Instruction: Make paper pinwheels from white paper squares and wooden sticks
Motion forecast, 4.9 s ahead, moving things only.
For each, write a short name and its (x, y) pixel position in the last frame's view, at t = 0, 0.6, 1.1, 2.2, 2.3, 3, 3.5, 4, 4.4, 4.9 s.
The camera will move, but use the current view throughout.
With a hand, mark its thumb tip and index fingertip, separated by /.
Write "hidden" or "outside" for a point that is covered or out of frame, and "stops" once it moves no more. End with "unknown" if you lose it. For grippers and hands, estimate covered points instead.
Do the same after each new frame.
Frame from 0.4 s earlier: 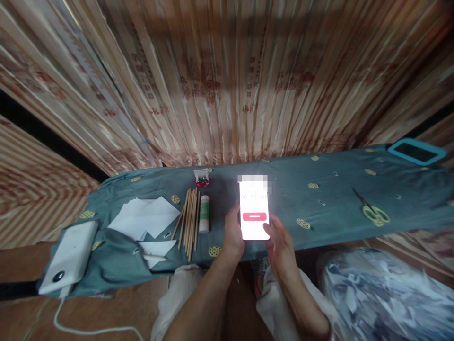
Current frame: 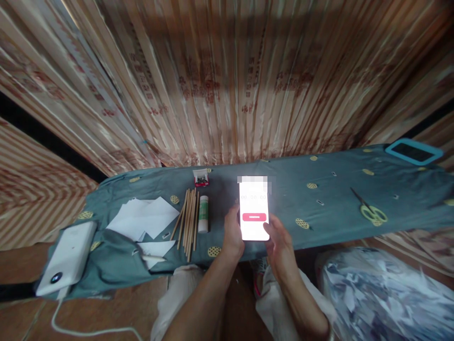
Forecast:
left hand: (241, 204)/(247, 205) (241, 200)/(252, 201) (242, 200)/(253, 201) (249, 203)/(256, 204) (249, 203)/(257, 203) (246, 201)/(254, 201) (247, 201)/(254, 202) (248, 199)/(257, 201) (245, 199)/(253, 200) (245, 197)/(252, 198)
right hand: (264, 222)/(260, 212) (266, 222)/(260, 213) (266, 220)/(260, 212) (267, 220)/(273, 204) (265, 222)/(276, 202) (268, 226)/(270, 210) (271, 223)/(278, 205) (269, 224)/(271, 208) (272, 227)/(276, 208) (268, 226)/(282, 205)

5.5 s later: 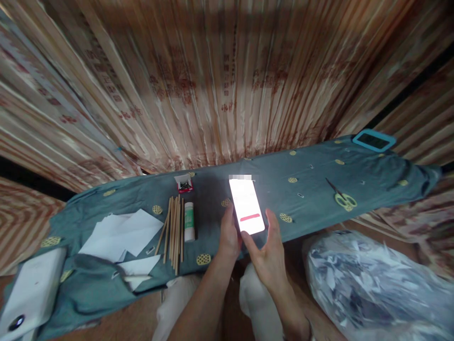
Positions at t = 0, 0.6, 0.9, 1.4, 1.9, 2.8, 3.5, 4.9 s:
right hand: (245, 232)/(268, 210) (243, 224)/(266, 206) stops

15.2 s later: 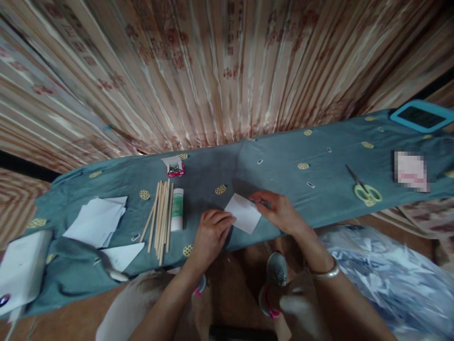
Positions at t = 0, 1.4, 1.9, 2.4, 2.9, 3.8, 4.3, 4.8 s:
white paper square: (243, 213) (237, 209) (232, 211) stops
left hand: (231, 224)/(238, 220) (229, 223)/(234, 211) (247, 245)/(247, 221) (249, 247)/(247, 221) (253, 251)/(246, 223) stops
right hand: (257, 206)/(248, 200) (242, 205)/(240, 208) stops

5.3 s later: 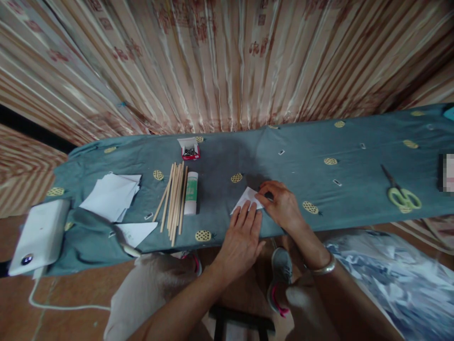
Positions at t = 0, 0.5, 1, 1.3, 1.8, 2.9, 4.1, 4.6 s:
white paper square: (247, 200) (251, 199) (252, 200) (252, 202) (253, 202) (250, 198) (260, 213) (253, 209)
left hand: (265, 241)/(261, 213) (264, 242)/(262, 214) (255, 240)/(255, 215) (244, 242)/(245, 218) (236, 243)/(239, 223) (251, 215)/(259, 206) (245, 223)/(252, 222) (244, 220)/(247, 216)
right hand: (258, 193)/(259, 196) (260, 200)/(261, 192) (267, 204)/(267, 192) (273, 203)/(271, 192) (280, 200)/(272, 192) (263, 213)/(254, 209) (275, 219)/(267, 218) (268, 210)/(266, 213)

